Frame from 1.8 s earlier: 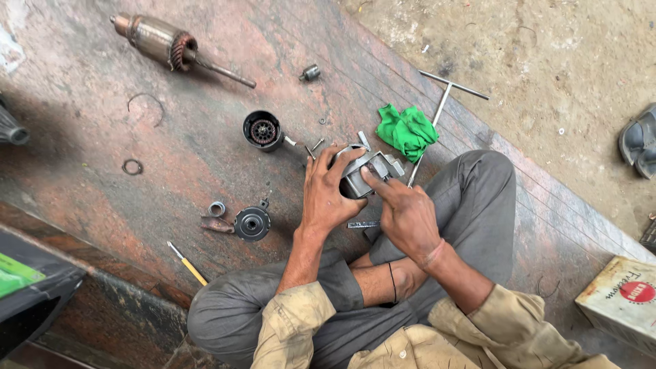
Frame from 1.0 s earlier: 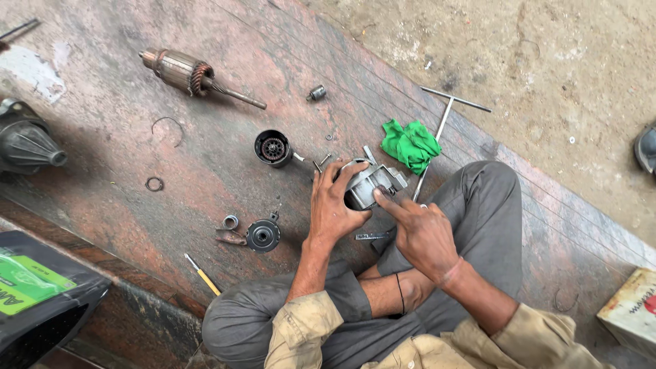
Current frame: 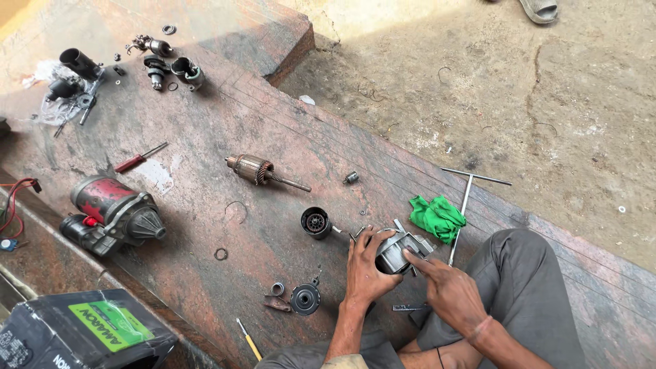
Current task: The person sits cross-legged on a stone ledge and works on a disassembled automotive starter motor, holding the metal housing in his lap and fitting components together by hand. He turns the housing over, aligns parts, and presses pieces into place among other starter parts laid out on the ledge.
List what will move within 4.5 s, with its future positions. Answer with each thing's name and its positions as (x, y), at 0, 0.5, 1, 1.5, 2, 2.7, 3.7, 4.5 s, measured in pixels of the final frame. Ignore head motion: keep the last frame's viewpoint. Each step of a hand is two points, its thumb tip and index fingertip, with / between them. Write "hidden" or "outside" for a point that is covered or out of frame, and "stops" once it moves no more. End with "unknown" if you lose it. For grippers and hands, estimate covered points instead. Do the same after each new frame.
left hand: (398, 275)/(391, 234) (396, 274)/(391, 235) (398, 277)/(392, 236) (398, 279)/(393, 239) (402, 277)/(397, 235) (393, 288)/(389, 241) (389, 283)/(387, 237) (393, 282)/(387, 234)
right hand: (428, 275)/(405, 250) (418, 271)/(405, 250) (414, 271)/(401, 250) (421, 278)/(406, 258) (423, 276)/(409, 255) (419, 288)/(404, 265) (425, 281)/(403, 258) (428, 284)/(408, 243)

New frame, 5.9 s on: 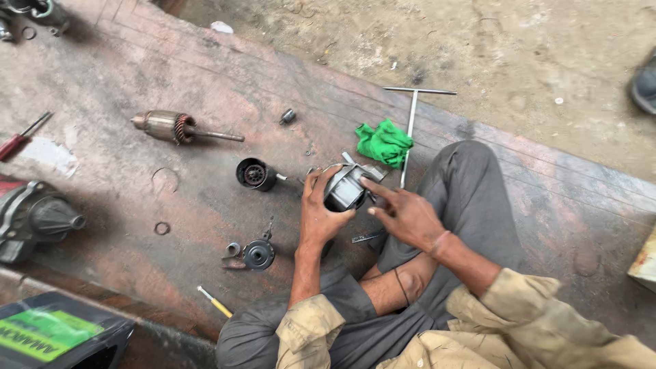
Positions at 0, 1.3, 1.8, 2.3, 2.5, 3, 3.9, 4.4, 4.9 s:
silver starter motor housing: (348, 188) (350, 182) (354, 184) (352, 194) (347, 193) (345, 194) (353, 194) (354, 195) (359, 201)
dark folded sandpaper piece: hidden (399, 194) (395, 184) (403, 180) (396, 185) (370, 184) (371, 175) (363, 172) (367, 180)
left hand: (352, 211)/(337, 168) (340, 201)/(334, 168) (356, 208)/(346, 170) (341, 218)/(351, 186) (336, 220)/(343, 185) (364, 217)/(338, 171) (370, 210)/(344, 174) (377, 208)/(346, 175) (374, 216)/(350, 178)
right hand: (372, 214)/(364, 180) (398, 192)/(391, 180) (401, 191)/(394, 179) (408, 187)/(410, 171) (401, 189)/(396, 182) (375, 189)/(375, 184) (372, 180)/(379, 179) (367, 177)/(374, 178) (370, 181)/(375, 182)

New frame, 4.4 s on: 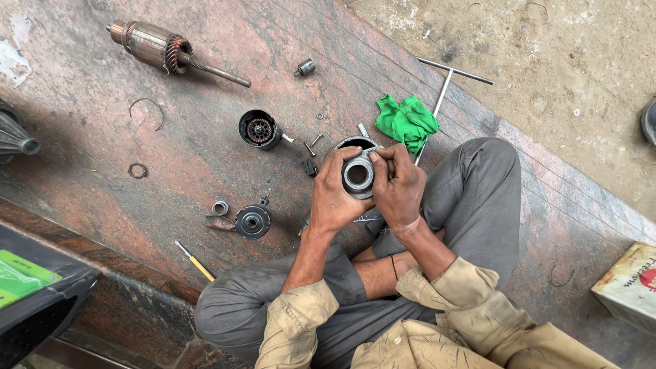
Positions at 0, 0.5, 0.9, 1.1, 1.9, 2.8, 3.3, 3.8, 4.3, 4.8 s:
silver starter motor housing: (360, 174) (363, 181) (363, 175) (360, 176) (358, 174) (353, 170) (358, 165) (351, 159) (352, 157) (355, 161)
dark folded sandpaper piece: (373, 152) (376, 160) (397, 179) (386, 170) (373, 151) (371, 159) (393, 201) (395, 201) (372, 191) (380, 198)
short hacksaw blade piece: (368, 218) (368, 218) (368, 218) (368, 218) (368, 218) (368, 218) (368, 218) (368, 218) (357, 220) (403, 185)
left hand: (381, 192)/(357, 151) (374, 199)/(359, 155) (369, 201)/(355, 147) (369, 201)/(356, 151) (372, 195)/(356, 150) (370, 189)/(348, 150) (365, 187)/(348, 145) (364, 180)/(343, 138) (364, 177)/(342, 134) (364, 185)/(351, 140)
right hand: (377, 157)/(384, 160) (378, 163)/(383, 164) (400, 182)/(394, 176) (386, 174)/(387, 160) (377, 156)/(380, 154) (371, 161)/(372, 157) (391, 190)/(386, 187) (385, 186)/(378, 182) (355, 214)/(349, 204) (397, 181)/(394, 175)

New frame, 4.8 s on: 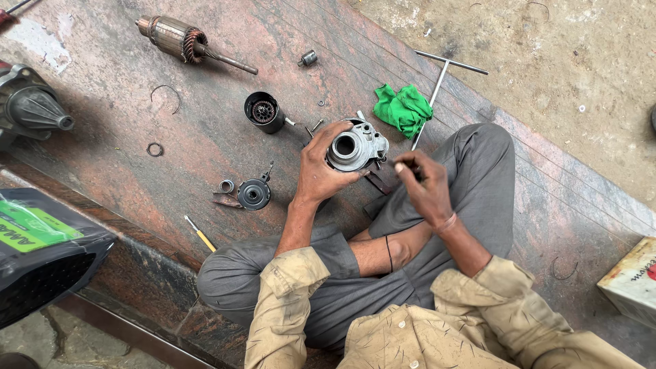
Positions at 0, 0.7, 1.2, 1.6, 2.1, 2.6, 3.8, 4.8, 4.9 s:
short hacksaw blade piece: (396, 164) (368, 138) (368, 148) (368, 143) (369, 157) (368, 144) (370, 152) (370, 148) (369, 157)
right hand: (395, 168)/(392, 162) (376, 149)/(372, 144) (377, 153)/(372, 147) (380, 151)/(374, 147) (378, 154)/(372, 150) (379, 153)/(372, 150) (381, 155)/(375, 151) stops

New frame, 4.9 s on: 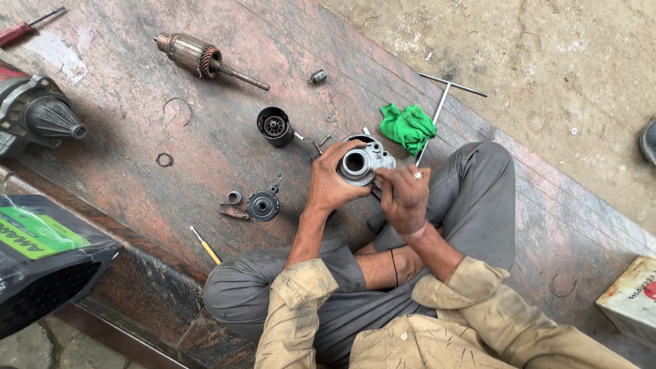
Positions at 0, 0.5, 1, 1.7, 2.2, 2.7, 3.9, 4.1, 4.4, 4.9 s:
left hand: (368, 184)/(362, 143) (368, 184)/(364, 144) (370, 184)/(363, 142) (363, 190)/(363, 146) (378, 191)/(358, 144) (381, 199)/(353, 147) (376, 192)/(353, 153) (378, 189)/(352, 152) stops
right hand: (382, 174)/(376, 169) (385, 174)/(378, 170) (383, 176)/(377, 171) (381, 175)/(375, 170) (382, 183)/(377, 179) (389, 179)/(384, 170) (386, 189)/(378, 180) stops

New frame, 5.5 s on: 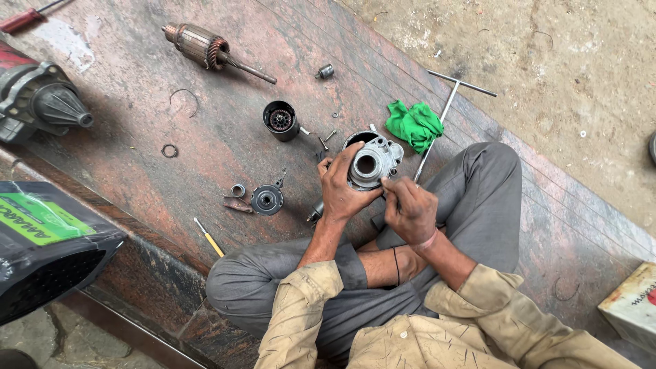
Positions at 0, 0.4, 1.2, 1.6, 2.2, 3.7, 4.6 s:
silver starter motor housing: (373, 163) (373, 163) (372, 163) (371, 164) (367, 165) (360, 169) (350, 160)
short hacksaw blade piece: (383, 180) (386, 177) (388, 176) (387, 178) (380, 152) (379, 160) (371, 159)
left hand: (384, 184)/(361, 144) (382, 186)/(362, 144) (383, 185)/(362, 144) (381, 186)/(362, 145) (376, 187)/(361, 144) (368, 191)/(356, 147) (359, 181)/(343, 141)
right hand: (391, 185)/(386, 179) (395, 183)/(389, 177) (395, 182)/(389, 178) (396, 181)/(388, 175) (393, 159)/(384, 154) (381, 171)/(380, 158) (382, 167)/(374, 155)

